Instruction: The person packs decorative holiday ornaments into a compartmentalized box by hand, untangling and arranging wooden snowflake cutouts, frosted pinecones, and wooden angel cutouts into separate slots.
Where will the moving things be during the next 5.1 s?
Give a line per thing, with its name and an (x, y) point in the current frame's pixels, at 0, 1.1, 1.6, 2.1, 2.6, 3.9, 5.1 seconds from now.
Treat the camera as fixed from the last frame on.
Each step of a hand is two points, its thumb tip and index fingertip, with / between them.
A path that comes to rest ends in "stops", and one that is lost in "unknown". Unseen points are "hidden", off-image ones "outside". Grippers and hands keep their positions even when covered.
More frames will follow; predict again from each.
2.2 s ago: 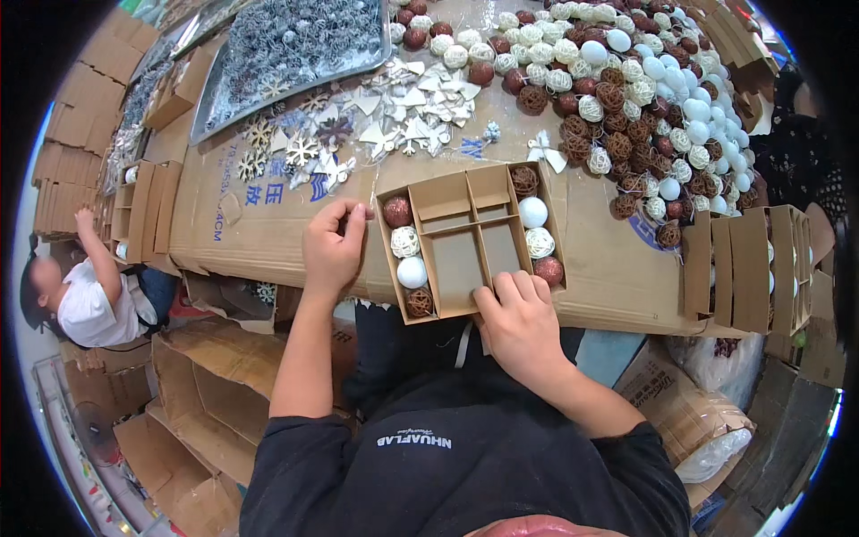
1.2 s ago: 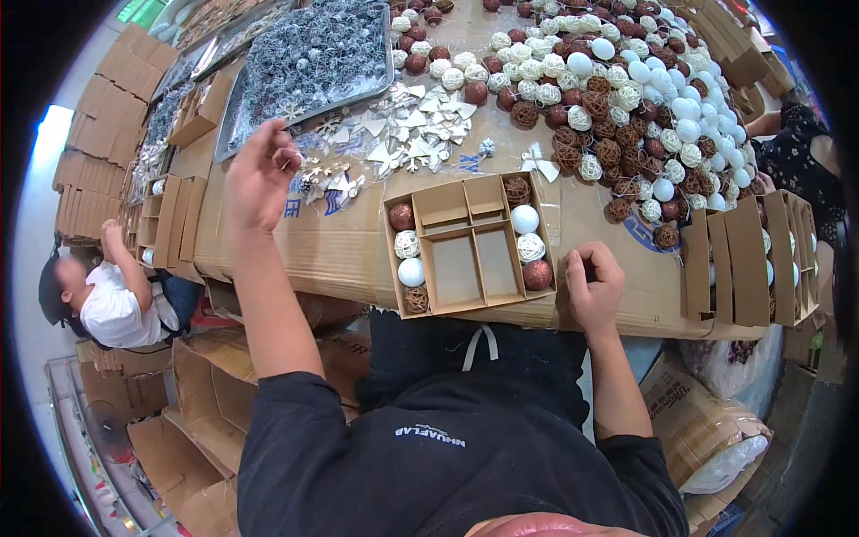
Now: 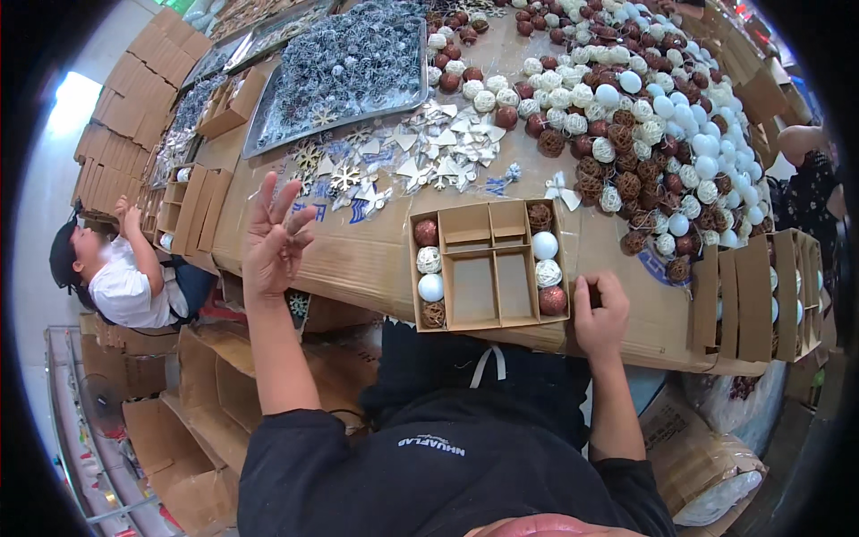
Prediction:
bunch of wooden snowflake cutouts: (303, 164) (308, 158) (300, 161) (292, 164) (297, 165) (457, 322) (448, 309)
left hand: (277, 227)/(271, 173) (310, 184)/(303, 132) (326, 170)/(339, 132) (284, 122)/(296, 93) (300, 148)/(309, 116) (479, 234)/(452, 295) (460, 299)/(475, 217)
right hand: (582, 280)/(584, 285) (581, 274)/(584, 279) (565, 275)/(571, 281) (565, 275)/(570, 278) (577, 270)/(583, 277) (476, 346)/(493, 298) (497, 374)/(496, 361)

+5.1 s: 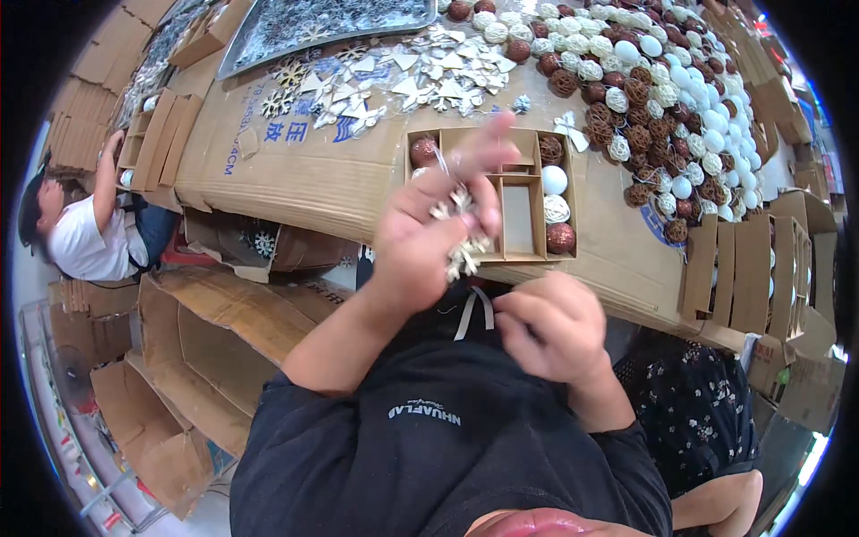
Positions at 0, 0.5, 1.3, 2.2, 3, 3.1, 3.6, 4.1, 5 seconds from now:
bunch of wooden snowflake cutouts: (460, 235) (323, 145) (223, 92) (510, 188) (495, 244) (494, 244) (503, 222) (483, 231) (481, 246)
left hand: (474, 224)/(502, 133) (273, 99)/(260, 84) (249, 39)/(257, 49) (486, 163)/(535, 136) (501, 210)/(507, 134) (500, 212)/(507, 137) (492, 199)/(490, 124) (477, 191)/(486, 136) (494, 237)/(498, 151)
right hand: (502, 317)/(506, 300) (615, 233)/(612, 237) (611, 231)/(610, 236) (546, 219)/(558, 162) (502, 258)/(537, 249) (501, 263)/(532, 255) (518, 255)/(533, 223) (500, 276)/(501, 241) (514, 253)/(532, 230)

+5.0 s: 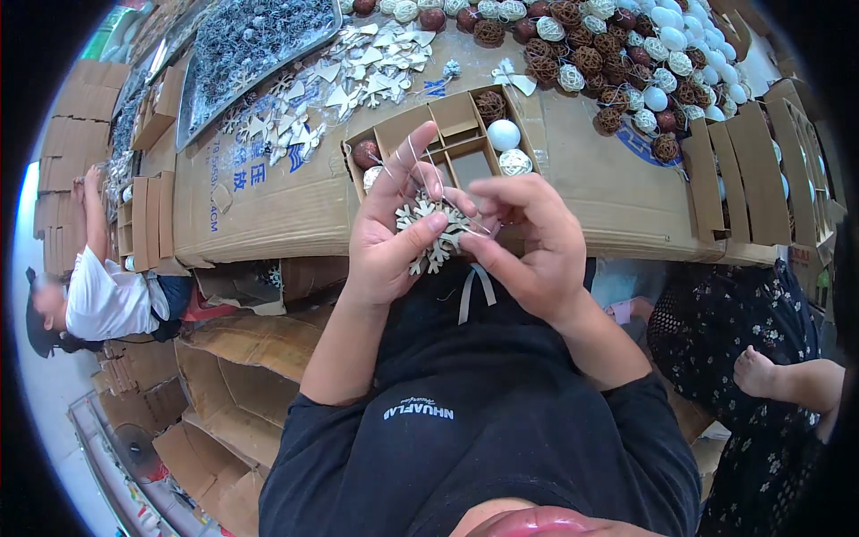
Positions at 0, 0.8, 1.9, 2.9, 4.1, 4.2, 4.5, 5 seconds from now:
bunch of wooden snowflake cutouts: (434, 231) (471, 271) (454, 306) (440, 295) (445, 204) (445, 204) (452, 204) (437, 210)
left hand: (442, 218)/(424, 129) (466, 269)/(503, 182) (454, 302)/(535, 247) (459, 324)/(481, 283) (409, 174)/(448, 161) (408, 175)/(447, 162) (417, 177)/(441, 170) (392, 189)/(423, 186)
right hand: (471, 227)/(480, 198) (516, 190)/(504, 200) (501, 274)/(473, 254) (492, 216)/(493, 232) (458, 247)/(469, 219) (456, 247)/(470, 219) (464, 245)/(475, 216) (465, 248)/(468, 214)

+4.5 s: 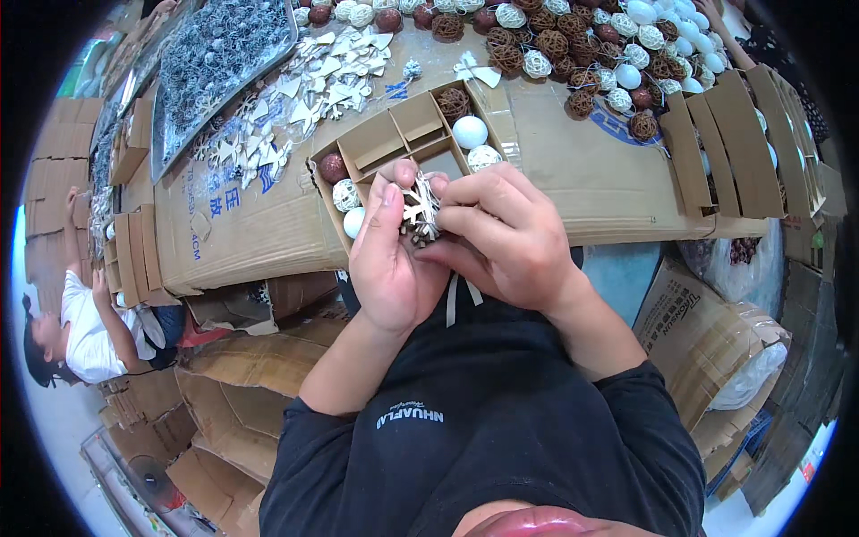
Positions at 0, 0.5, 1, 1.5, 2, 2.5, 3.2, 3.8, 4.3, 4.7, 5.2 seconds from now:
bunch of wooden snowflake cutouts: (420, 211) (405, 218) (444, 150) (425, 120) (430, 122) (375, 155) (383, 163) (374, 170) (369, 158) stops
left hand: (379, 189)/(402, 179) (357, 203)/(387, 197) (339, 208)/(323, 167) (291, 178)/(295, 176) (296, 177)/(299, 176) (299, 174)/(301, 175) (301, 173)/(303, 174) (300, 172)/(303, 171) (298, 171)/(298, 161) (220, 130)/(191, 122) (218, 74)/(206, 90)
right hand: (435, 252)/(442, 222) (436, 255)/(435, 221) (467, 161)/(482, 139) (438, 111)/(450, 102) (443, 111)/(455, 104) (380, 130)/(402, 128) (389, 144)/(415, 142) (382, 152)/(389, 154) (497, 106)/(502, 111) (564, 150)/(566, 155) (554, 189)/(561, 195)

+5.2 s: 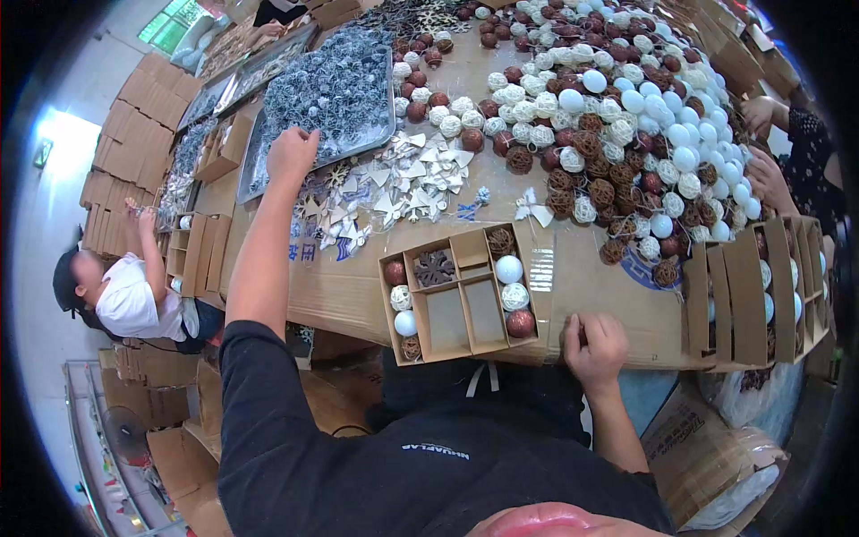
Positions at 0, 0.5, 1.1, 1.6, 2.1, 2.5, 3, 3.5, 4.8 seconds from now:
bunch of frosted pinecones: hidden (320, 127) (306, 112) (266, 113) (318, 114) (444, 258) (466, 313) (441, 311) (449, 303)
left hand: (321, 131)/(306, 140) (318, 122)/(310, 127) (295, 110)/(290, 116) (263, 82)/(268, 89) (269, 71)/(277, 82) (400, 172)/(411, 193) (406, 292)/(455, 272) (384, 298)/(420, 266) (439, 311)/(440, 263)
right hand: (575, 320)/(580, 326) (576, 325)/(580, 328) (576, 320)/(580, 325) (576, 314)/(581, 322) (579, 311)/(584, 319) (578, 311)/(579, 313) (477, 331)/(482, 295) (474, 322)/(473, 315) (457, 321)/(460, 295)

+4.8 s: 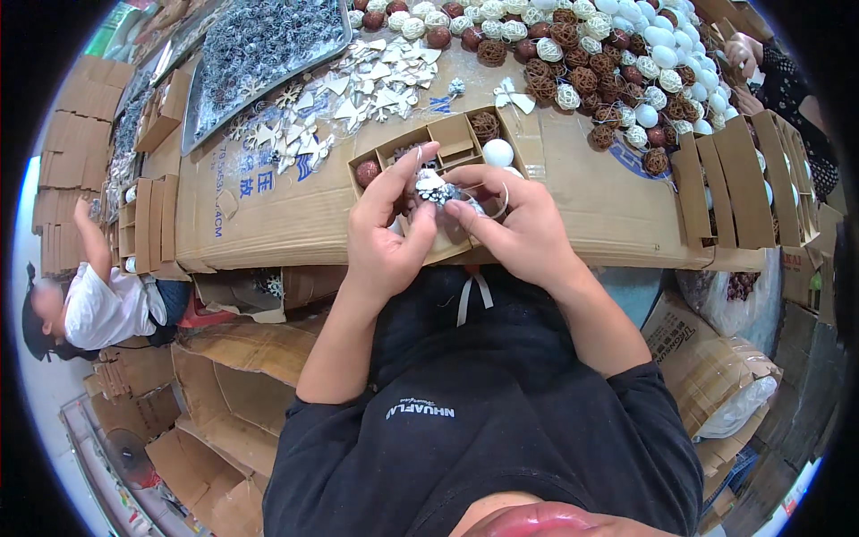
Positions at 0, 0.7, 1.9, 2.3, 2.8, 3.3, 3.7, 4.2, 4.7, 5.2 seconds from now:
bunch of frosted pinecones: (440, 192) (450, 204) (457, 178) (457, 183) (447, 188) (442, 190) (452, 221) (448, 214) (406, 189) (408, 188)
left hand: (429, 204)/(424, 148) (444, 207)/(422, 149) (401, 179)/(421, 162) (405, 190)/(413, 186) (399, 188)/(412, 193) (406, 185)/(416, 150) (452, 191)/(431, 123) (452, 198)/(443, 127) (346, 165)/(373, 136) (391, 181)/(398, 139)
right hand: (452, 210)/(451, 182) (461, 207)/(464, 205) (476, 174)/(466, 164) (475, 177)/(467, 168) (477, 170)/(466, 162) (471, 179)/(460, 168) (463, 220)/(453, 206) (456, 234)/(462, 226) (467, 208)/(470, 174) (489, 184)/(473, 181)

